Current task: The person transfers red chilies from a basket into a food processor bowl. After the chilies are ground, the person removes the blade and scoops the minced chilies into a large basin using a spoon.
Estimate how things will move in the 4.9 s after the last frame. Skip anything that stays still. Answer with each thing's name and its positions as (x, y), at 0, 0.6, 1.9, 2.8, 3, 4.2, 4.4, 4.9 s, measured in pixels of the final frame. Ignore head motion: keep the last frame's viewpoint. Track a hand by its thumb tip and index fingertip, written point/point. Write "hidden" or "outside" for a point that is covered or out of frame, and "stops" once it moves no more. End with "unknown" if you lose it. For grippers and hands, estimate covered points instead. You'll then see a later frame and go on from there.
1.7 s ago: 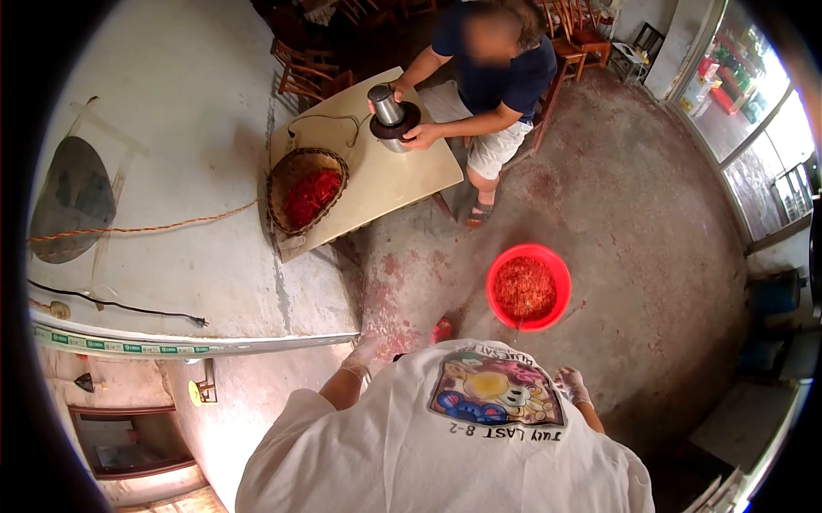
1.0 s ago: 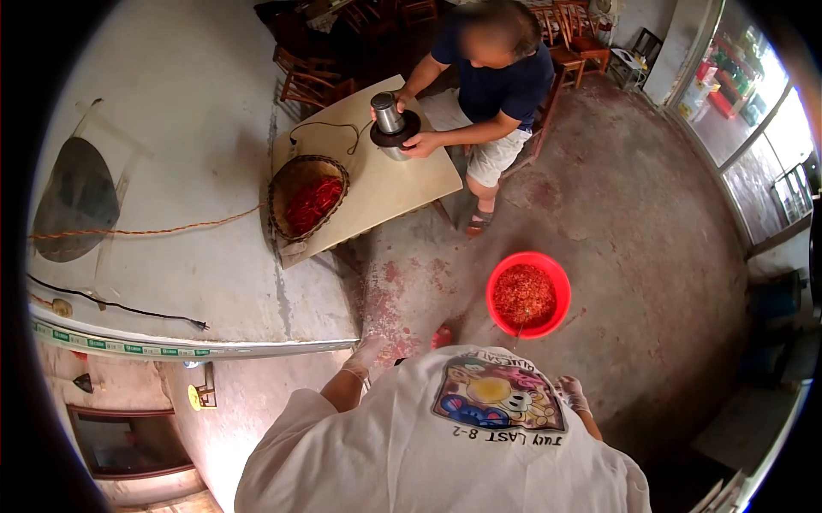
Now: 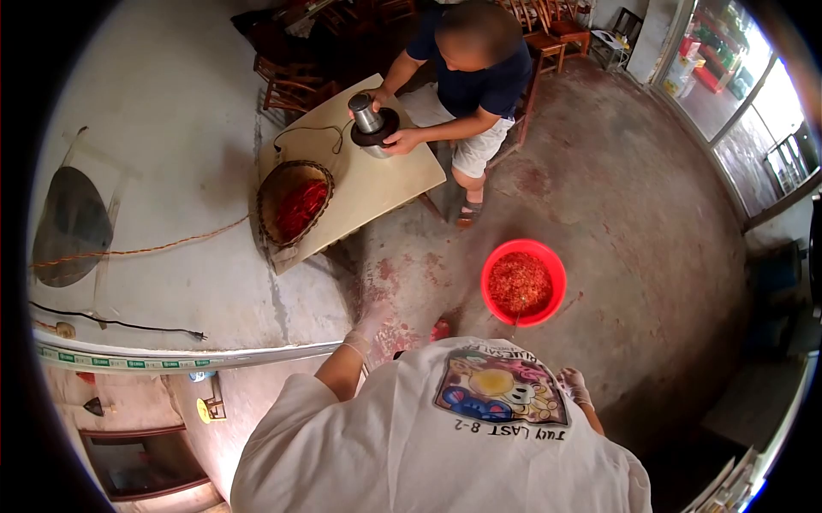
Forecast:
left hand: (392, 305)/(394, 310) (390, 321)/(391, 324) (376, 340)/(380, 344) stops

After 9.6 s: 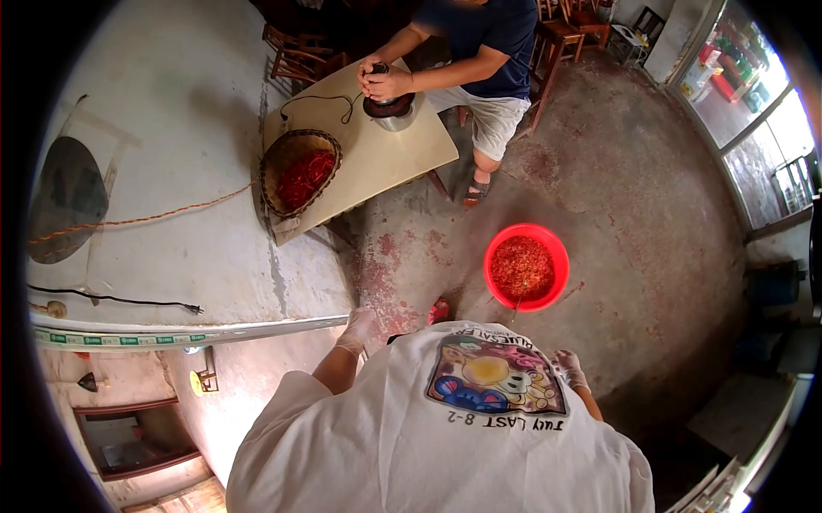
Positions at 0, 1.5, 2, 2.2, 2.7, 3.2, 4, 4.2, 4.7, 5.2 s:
left hand: (375, 312)/(375, 319) (377, 311)/(381, 314) (378, 316)/(380, 318) (375, 322)/(375, 321) (371, 307)/(372, 307) (370, 306)/(369, 301) (367, 304)/(371, 305) (372, 309)/(373, 310) (370, 314)/(372, 314) (368, 320)/(372, 321)

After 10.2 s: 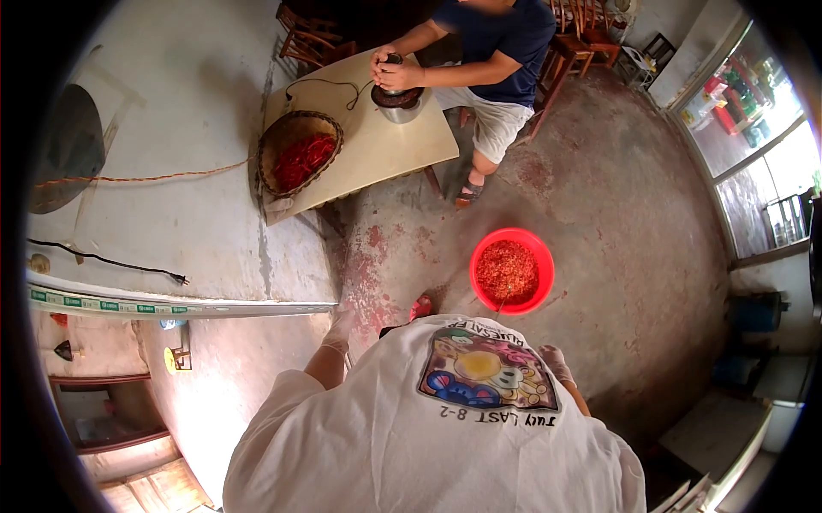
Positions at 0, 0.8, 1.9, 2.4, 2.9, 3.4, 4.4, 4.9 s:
left hand: (354, 309)/(350, 303) (350, 316)/(352, 320) (348, 315)/(348, 317) (349, 315)/(351, 319) (359, 316)/(361, 322) (368, 309)/(370, 314) (353, 316)/(353, 315) (355, 308)/(358, 312)
right hand: (536, 349)/(535, 347) (538, 341)/(536, 340) (542, 340)/(540, 342) (536, 344)/(536, 343) (541, 347)/(538, 350) (534, 367)/(531, 372) (543, 349)/(540, 350) (546, 349)/(543, 350)

